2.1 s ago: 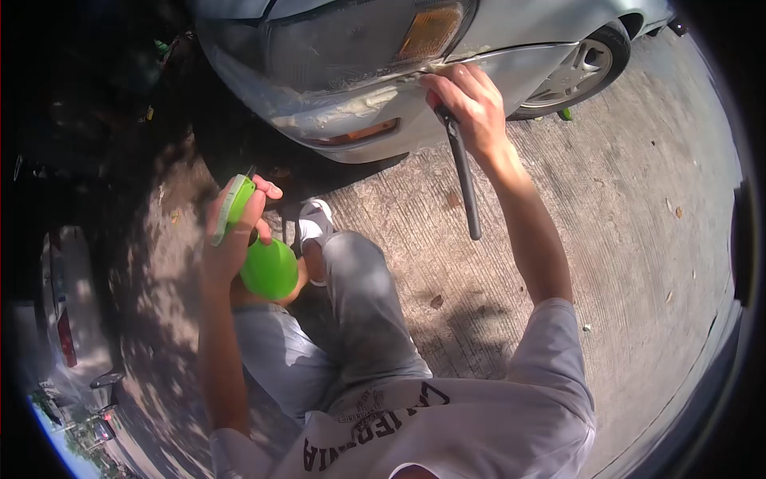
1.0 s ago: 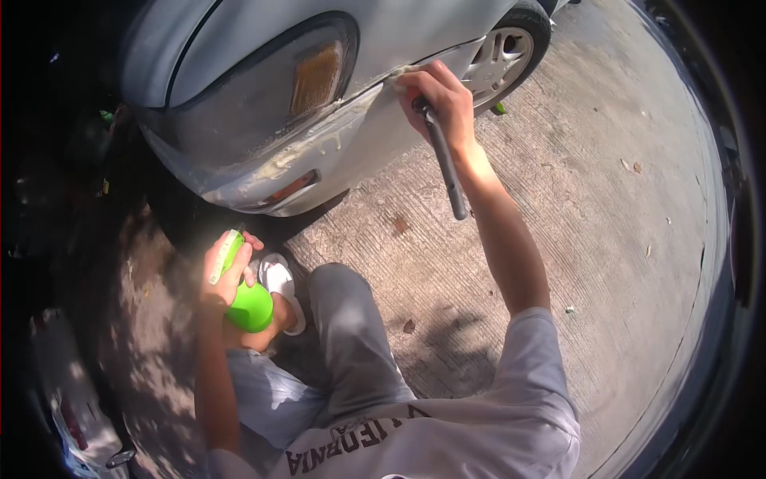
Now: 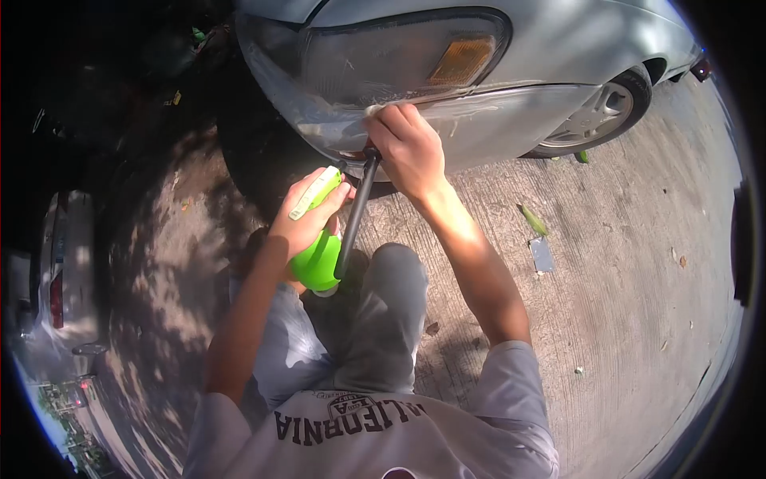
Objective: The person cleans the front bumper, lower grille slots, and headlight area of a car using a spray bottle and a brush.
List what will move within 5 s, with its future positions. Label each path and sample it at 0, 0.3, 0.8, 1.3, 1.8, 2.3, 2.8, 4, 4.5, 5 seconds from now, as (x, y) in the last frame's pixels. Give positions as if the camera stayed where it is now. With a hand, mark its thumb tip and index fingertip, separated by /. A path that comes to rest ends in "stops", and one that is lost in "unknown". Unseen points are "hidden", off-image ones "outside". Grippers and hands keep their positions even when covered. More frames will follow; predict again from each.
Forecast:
green spray bottle: (317, 239) (328, 221) (321, 213) (261, 226) (283, 203) (287, 195) (289, 207) (259, 223) (250, 226) (251, 233)
red brush with long black handle: (364, 192) (571, 162) (521, 224) (410, 186) (330, 224) (285, 191) (419, 218) (370, 189) (410, 209) (377, 192)
left hand: (346, 184)/(349, 189) (359, 162)/(362, 166) (340, 143)/(344, 152) (275, 182)/(281, 187) (301, 172)/(302, 177) (301, 159)/(300, 165) (307, 181)/(310, 184) (274, 188)/(277, 192) (260, 192)/(264, 195) (267, 199)/(270, 200)
right hand: (375, 139)/(371, 127) (537, 117)/(549, 111) (524, 193)/(500, 179) (387, 123)/(400, 116) (328, 185)/(329, 174) (301, 165)/(293, 153) (404, 166)/(410, 169) (332, 160)/(339, 164) (375, 168)/(377, 169) (340, 161)/(346, 165)

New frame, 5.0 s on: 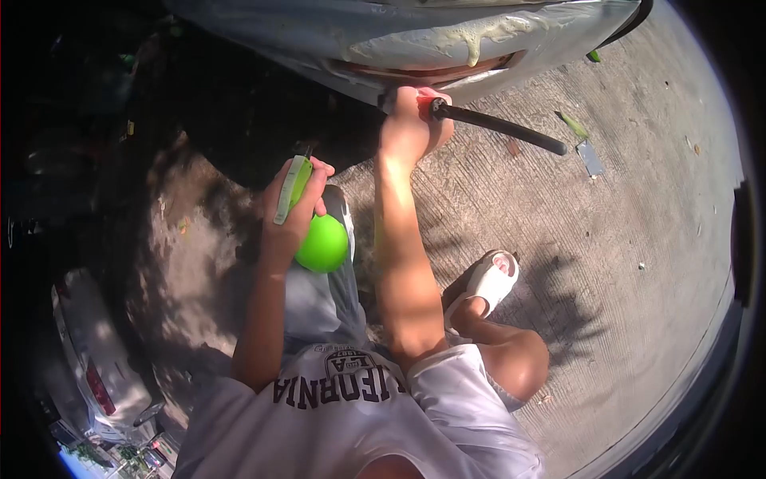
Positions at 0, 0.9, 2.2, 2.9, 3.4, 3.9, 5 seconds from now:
green spray bottle: (314, 225) (348, 233) (345, 247) (328, 254) (317, 261) (317, 268) (299, 278)
red brush with long black handle: (473, 119) (513, 139) (551, 155) (462, 130) (460, 147) (392, 147) (378, 103)
left hand: (322, 167)/(324, 169) (363, 185)/(365, 181) (359, 209)/(360, 206) (343, 213)/(343, 208) (328, 220)/(328, 218) (331, 227)/(329, 224) (308, 236)/(305, 233)
right hand: (409, 89)/(417, 93) (464, 81)/(473, 78) (524, 96)/(530, 90) (402, 92)/(410, 93) (412, 95)/(410, 96) (357, 94)/(369, 98) (322, 77)/(334, 77)

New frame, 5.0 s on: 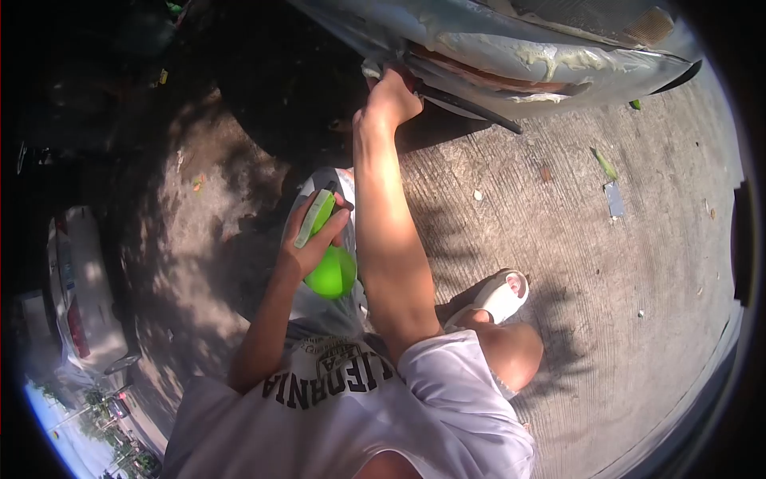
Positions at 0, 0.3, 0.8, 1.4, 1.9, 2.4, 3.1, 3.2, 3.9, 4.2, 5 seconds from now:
green spray bottle: (327, 253) (333, 243) (392, 200) (399, 207) (376, 198) (372, 202) (372, 206) (371, 206) (380, 211) (389, 213) (362, 176)
red brush with long black handle: (440, 97) (448, 153) (426, 129) (418, 127) (386, 121) (379, 113) (394, 122) (447, 153) (375, 120) (401, 137) (413, 134)
left hand: (347, 211)/(343, 208) (351, 200)/(350, 196) (414, 167)/(411, 166) (423, 175)/(420, 171) (394, 164)/(391, 162) (395, 170)/(389, 165) (394, 175)/(387, 166) (392, 177)/(385, 167) (406, 183)/(404, 174) (414, 189)/(410, 180) (368, 135)/(371, 128)
right hand: (393, 58)/(401, 62) (457, 99)/(451, 84) (410, 101)/(408, 84) (401, 95)/(399, 90) (376, 78)/(373, 67) (373, 81)/(368, 70) (376, 93)/(378, 89) (430, 122)/(434, 118) (364, 88)/(364, 80) (387, 104)/(385, 96) (387, 111)/(401, 109)

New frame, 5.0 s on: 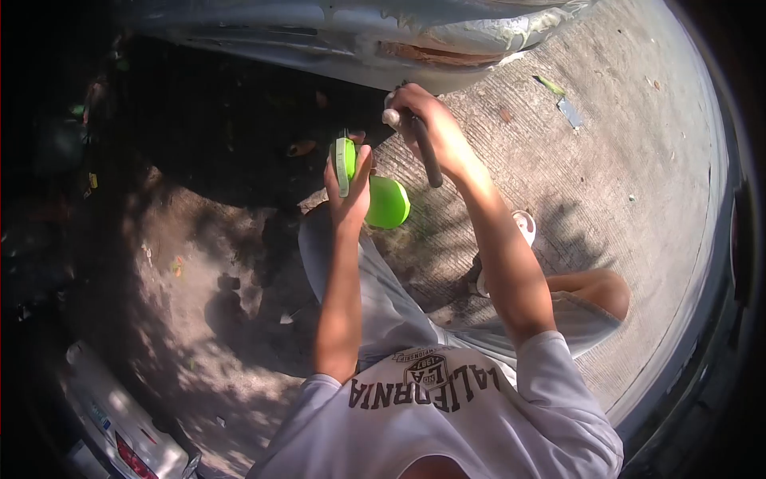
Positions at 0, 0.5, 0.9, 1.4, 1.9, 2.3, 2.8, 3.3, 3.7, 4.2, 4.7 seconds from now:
green spray bottle: (373, 189) (374, 149) (374, 205) (389, 213) (393, 215) (401, 226) (413, 248) (428, 263) (450, 261) (445, 247) (440, 233)
red brush with long black handle: (419, 132) (504, 158) (409, 123) (482, 140) (559, 133) (576, 102) (575, 100) (568, 97) (549, 68) (565, 96) (508, 112)
left hand: (365, 148)/(361, 140) (387, 89)/(382, 95) (381, 161)/(376, 161) (403, 173)/(393, 171) (412, 184)/(402, 178) (416, 200)/(407, 190) (424, 219)/(421, 216) (443, 237)/(438, 230) (467, 237)/(459, 228) (443, 245)/(436, 232) (449, 243)/(440, 237)
right hand: (386, 118)/(396, 112) (477, 130)/(476, 119) (377, 76)/(383, 65) (454, 108)/(451, 98) (534, 98)/(536, 89) (570, 72)/(563, 68) (558, 59)/(560, 57) (552, 52)/(565, 46) (537, 51)/(544, 49) (550, 51)/(544, 51) (479, 59)/(480, 60)

